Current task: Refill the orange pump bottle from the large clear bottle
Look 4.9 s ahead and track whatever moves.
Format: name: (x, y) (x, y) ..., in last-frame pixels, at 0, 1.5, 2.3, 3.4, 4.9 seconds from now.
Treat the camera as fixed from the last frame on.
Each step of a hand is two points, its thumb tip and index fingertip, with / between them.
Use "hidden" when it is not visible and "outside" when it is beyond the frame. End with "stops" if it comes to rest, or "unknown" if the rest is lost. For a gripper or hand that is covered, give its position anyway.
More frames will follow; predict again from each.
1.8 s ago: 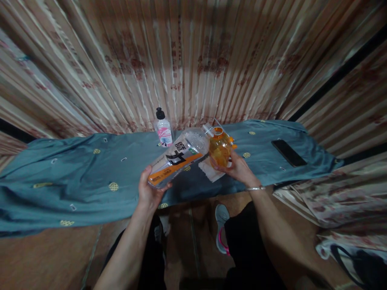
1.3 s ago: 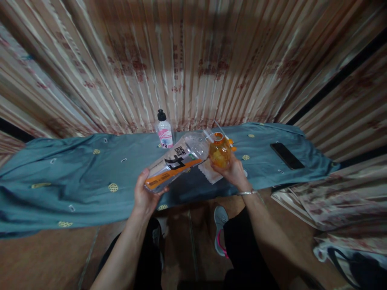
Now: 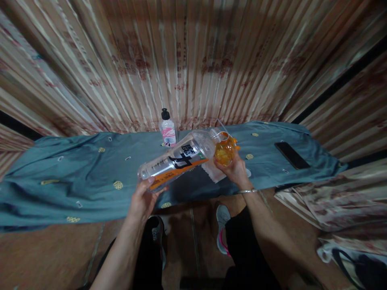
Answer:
left hand: (155, 176)/(155, 167) (155, 173)/(151, 160) (157, 173)/(148, 155) (154, 171)/(150, 163) (154, 175)/(150, 163)

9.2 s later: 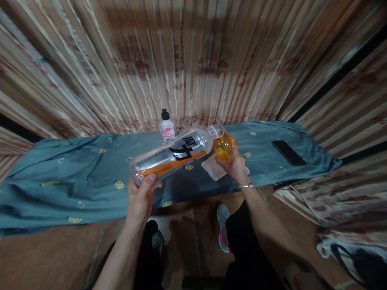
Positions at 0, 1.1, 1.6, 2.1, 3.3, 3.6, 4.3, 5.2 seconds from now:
left hand: (158, 171)/(149, 164) (159, 171)/(151, 163) (159, 170)/(149, 161) (159, 170)/(149, 160) (159, 170)/(147, 156) (158, 171)/(148, 156) (160, 170)/(147, 156) (165, 169)/(154, 158)

